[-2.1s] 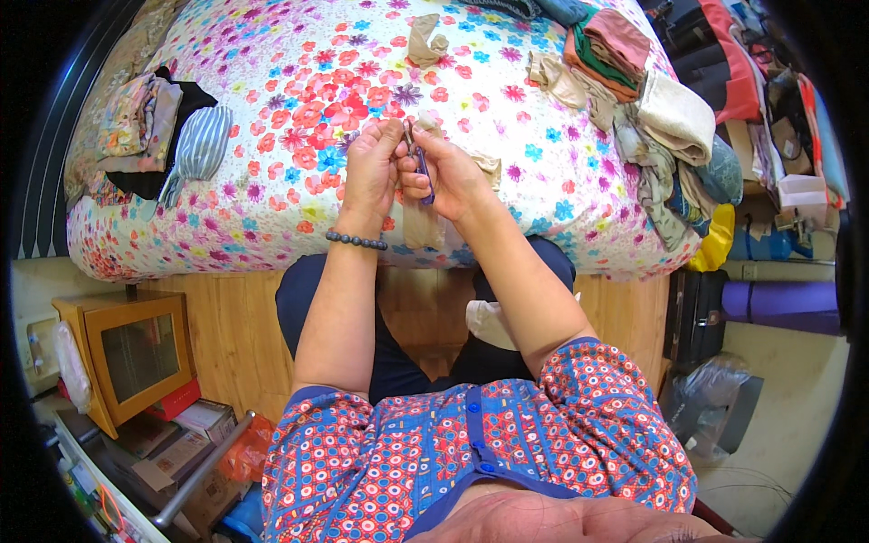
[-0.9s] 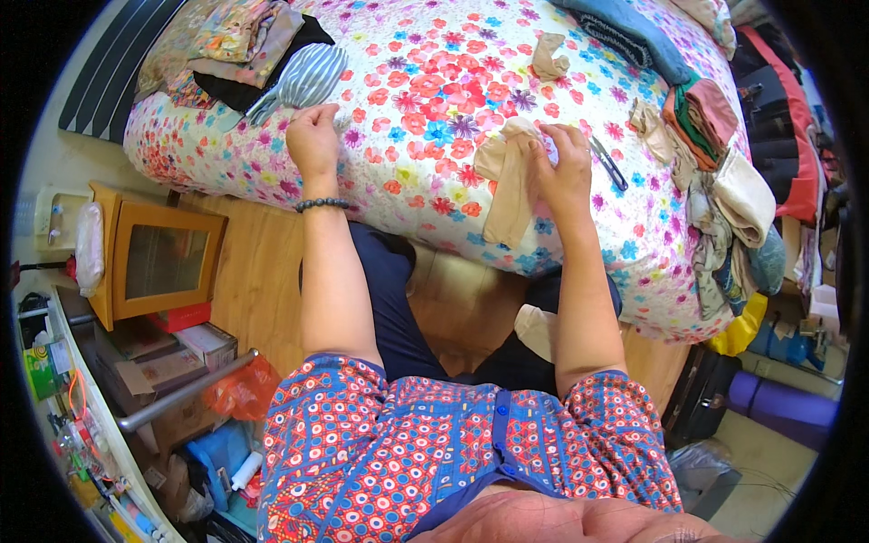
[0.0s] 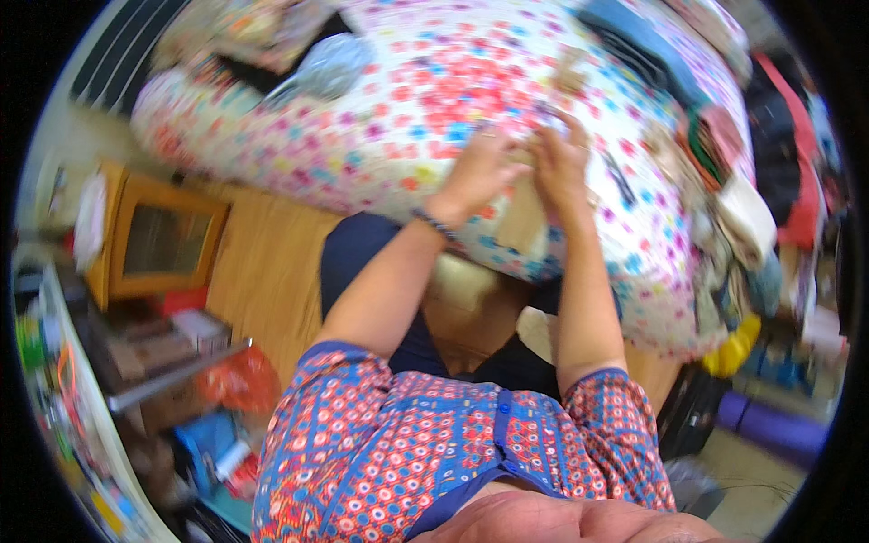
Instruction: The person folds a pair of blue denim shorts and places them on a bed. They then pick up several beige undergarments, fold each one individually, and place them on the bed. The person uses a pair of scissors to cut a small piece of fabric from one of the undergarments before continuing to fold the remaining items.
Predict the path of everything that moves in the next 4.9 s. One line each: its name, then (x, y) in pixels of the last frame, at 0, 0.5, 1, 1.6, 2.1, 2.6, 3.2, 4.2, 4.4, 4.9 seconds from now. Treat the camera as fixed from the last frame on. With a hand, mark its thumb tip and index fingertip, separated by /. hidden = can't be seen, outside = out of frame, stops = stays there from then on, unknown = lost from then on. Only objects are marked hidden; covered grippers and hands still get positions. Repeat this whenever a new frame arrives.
tan nylon sock: (524, 204) (604, 178) (559, 184) stops
cream nylon sock: (561, 191) (537, 183) (513, 176) (561, 348) (564, 355) (556, 338) (551, 360) (515, 357) (552, 364) (552, 390)
left hand: (525, 168)/(515, 147) (584, 190)/(576, 185) (550, 217)/(553, 220) (577, 358)/(587, 358) (567, 358)/(579, 354) (550, 346)/(558, 342) (549, 359)/(559, 346) (531, 306)/(534, 285) (542, 350)/(560, 339) (526, 375)/(568, 367)
right hand: (545, 147)/(549, 137) (662, 127)/(666, 131) (629, 150)/(639, 138) (753, 250)/(744, 231) (568, 365)/(579, 360) (558, 354)/(557, 348) (562, 342)/(572, 336) (517, 393)/(520, 387) (586, 348)/(573, 348) (599, 363)/(575, 356)

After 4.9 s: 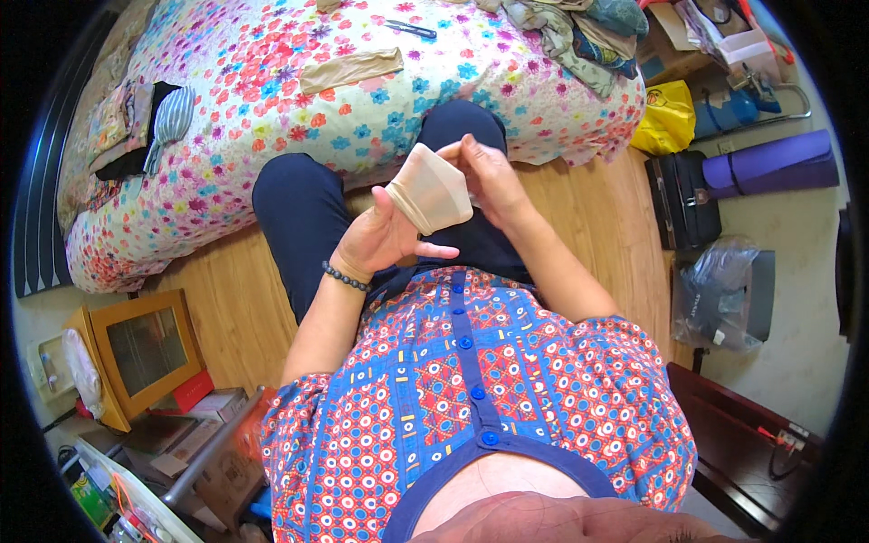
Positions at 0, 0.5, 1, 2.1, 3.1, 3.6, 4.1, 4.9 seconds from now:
cream nylon sock: (430, 190) (454, 142) (470, 131) (460, 139) stops
beige nylon sock: (496, 187) (496, 187) (496, 187) (496, 189) (472, 131) (463, 138) (462, 135) (458, 47)
left hand: (377, 184)/(435, 167) (370, 149)/(376, 147) (410, 135)/(412, 136) (426, 169)/(423, 170) (398, 134)/(399, 114) (419, 148)/(418, 149) (406, 129)/(411, 128) (381, 46)/(379, 47)
right hand: (458, 143)/(435, 156) (542, 106)/(537, 109) (533, 110)/(527, 114) (531, 194)/(531, 191) (528, 107)/(522, 117) (509, 121)/(509, 121) (511, 140)/(511, 139) (531, 39)/(527, 38)

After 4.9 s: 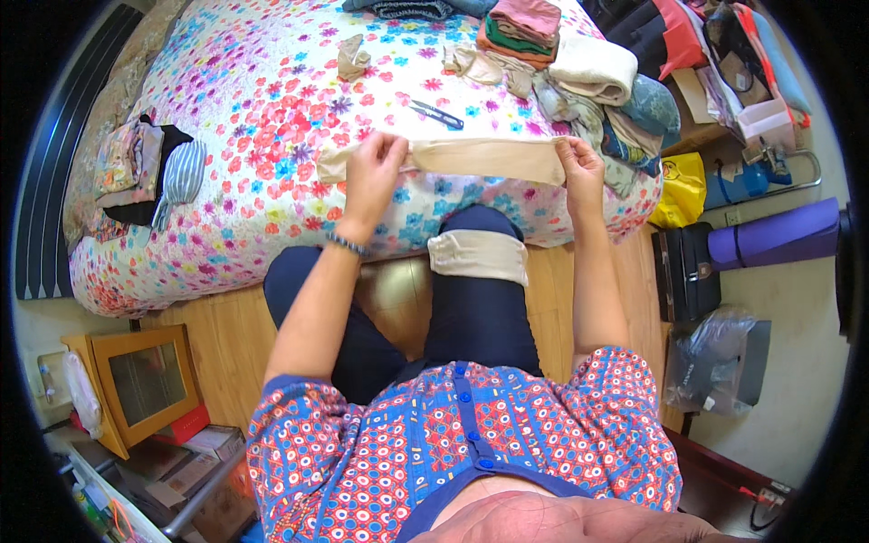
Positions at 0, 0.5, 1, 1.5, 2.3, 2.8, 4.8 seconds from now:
blue-handled thread scissors: (437, 114) (437, 114) (437, 114) (437, 114) (435, 105) (353, 301) (451, 105)
cream nylon sock: (353, 57) (364, 71) (339, 293) (327, 336) (338, 317) (338, 312) (331, 312)
left hand: (404, 142)/(402, 140) (342, 63)/(355, 59) (304, 325)/(300, 292) (296, 350)/(283, 334) (303, 287)/(311, 288) (297, 287)/(307, 291) (237, 263)/(240, 268)
right hand: (560, 143)/(555, 139) (503, 183)/(505, 166) (378, 261)/(367, 227) (347, 303)/(329, 280) (442, 108)/(453, 101) (350, 271)/(335, 283) (452, 110)/(455, 98)

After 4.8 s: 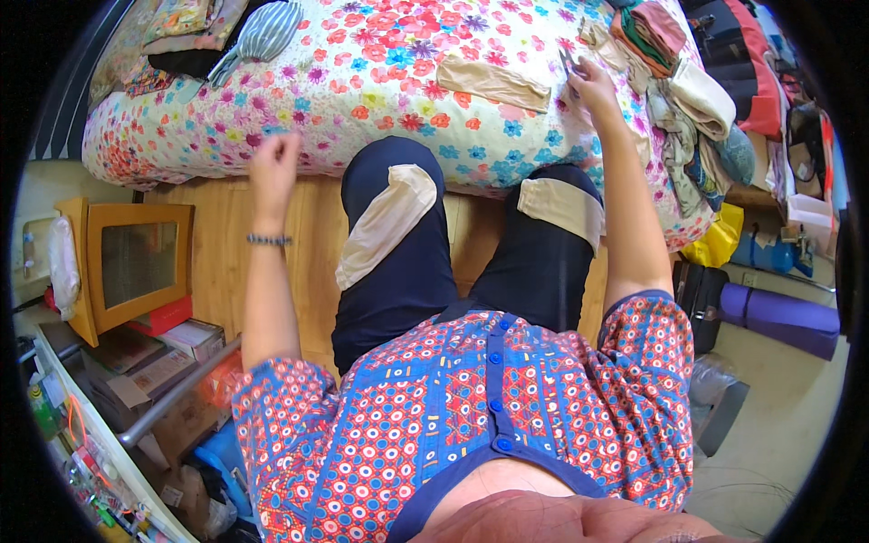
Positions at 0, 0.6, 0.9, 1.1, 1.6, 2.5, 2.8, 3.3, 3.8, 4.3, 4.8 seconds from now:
cream nylon sock: (387, 223) (391, 211) (402, 210) (404, 218) (444, 222) (482, 273) (493, 248) (501, 251) (535, 246) (555, 269) (549, 266)
left hand: (296, 140)/(296, 146) (346, 262)/(343, 247) (372, 265)/(358, 237) (374, 267)/(360, 237) (443, 221)/(414, 183) (458, 269)/(494, 249) (436, 232)/(507, 226) (449, 235)/(506, 220) (476, 246)/(494, 215) (494, 236)/(494, 236) (494, 237)/(500, 237)
right hand: (569, 73)/(573, 63) (355, 295)/(363, 273) (378, 280)/(395, 274) (418, 249)/(430, 250) (461, 225)/(462, 217) (462, 212)/(452, 221) (479, 214)/(450, 211) (501, 214)/(484, 217) (581, 195)/(570, 195) (614, 253)/(607, 256) (583, 247)/(577, 255)

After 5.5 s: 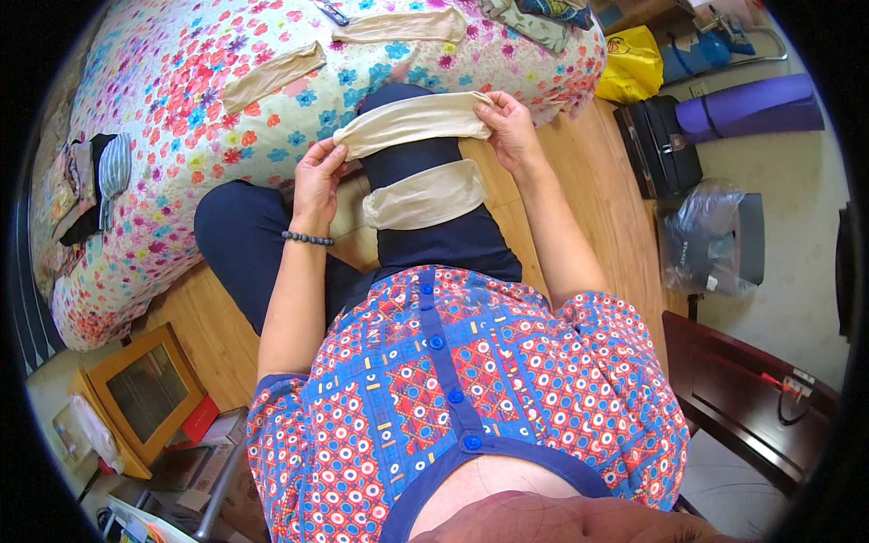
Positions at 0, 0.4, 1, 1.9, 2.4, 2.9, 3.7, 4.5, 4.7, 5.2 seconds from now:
cream nylon sock: (413, 119) (422, 150) (428, 192) (421, 151) (418, 144) (417, 141) (415, 127) (415, 114) (411, 113) (409, 122)
cream nylon sock: (424, 195) (424, 195) hidden hidden (418, 148) (418, 145) (415, 130) (415, 114) (411, 113) (408, 122)
left hand: (342, 145)/(345, 137) (338, 176)/(346, 152) (367, 210)/(367, 202) (388, 187)/(403, 171) (411, 178)/(409, 179) (412, 194)/(415, 178) (415, 175)/(415, 163) (409, 132)/(406, 121) (411, 140)/(408, 128) (408, 142)/(400, 135)
right hand: (476, 104)/(478, 98) (495, 128)/(493, 109) (475, 163)/(473, 151) (477, 201)/(468, 182) (446, 175)/(448, 175) (455, 163)/(463, 159) (436, 156)/(439, 146) (426, 140)/(432, 130) (428, 131)/(432, 126) (426, 130)/(430, 124)

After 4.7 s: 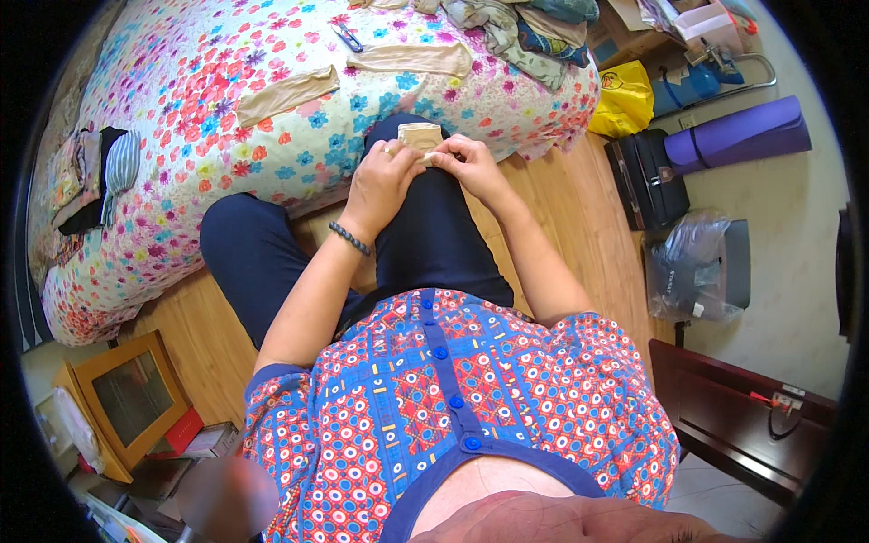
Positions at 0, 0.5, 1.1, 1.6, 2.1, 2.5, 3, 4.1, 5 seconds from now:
cream nylon sock: (421, 141) (418, 149) (425, 146) (417, 170) (410, 175) (413, 176) (396, 204) (364, 162) (433, 19)
cream nylon sock: (421, 141) (418, 149) (425, 146) (417, 170) (410, 175) (413, 176) (396, 204) (364, 162) (433, 19)
left hand: (420, 167)/(417, 155) (417, 168)/(410, 161) (418, 151)/(406, 148) (405, 173)/(404, 170) (385, 168)/(395, 168) (391, 170)/(399, 170) (390, 169)/(397, 169) (362, 163)/(355, 139) (336, 135)/(345, 134)
right hand: (435, 159)/(439, 155) (433, 158)/(436, 152) (431, 161)/(424, 160) (420, 172)/(414, 173) (415, 176)/(411, 170) (424, 164)/(412, 157) (405, 187)/(390, 186) (376, 154)/(372, 151) (407, 79)/(411, 66)

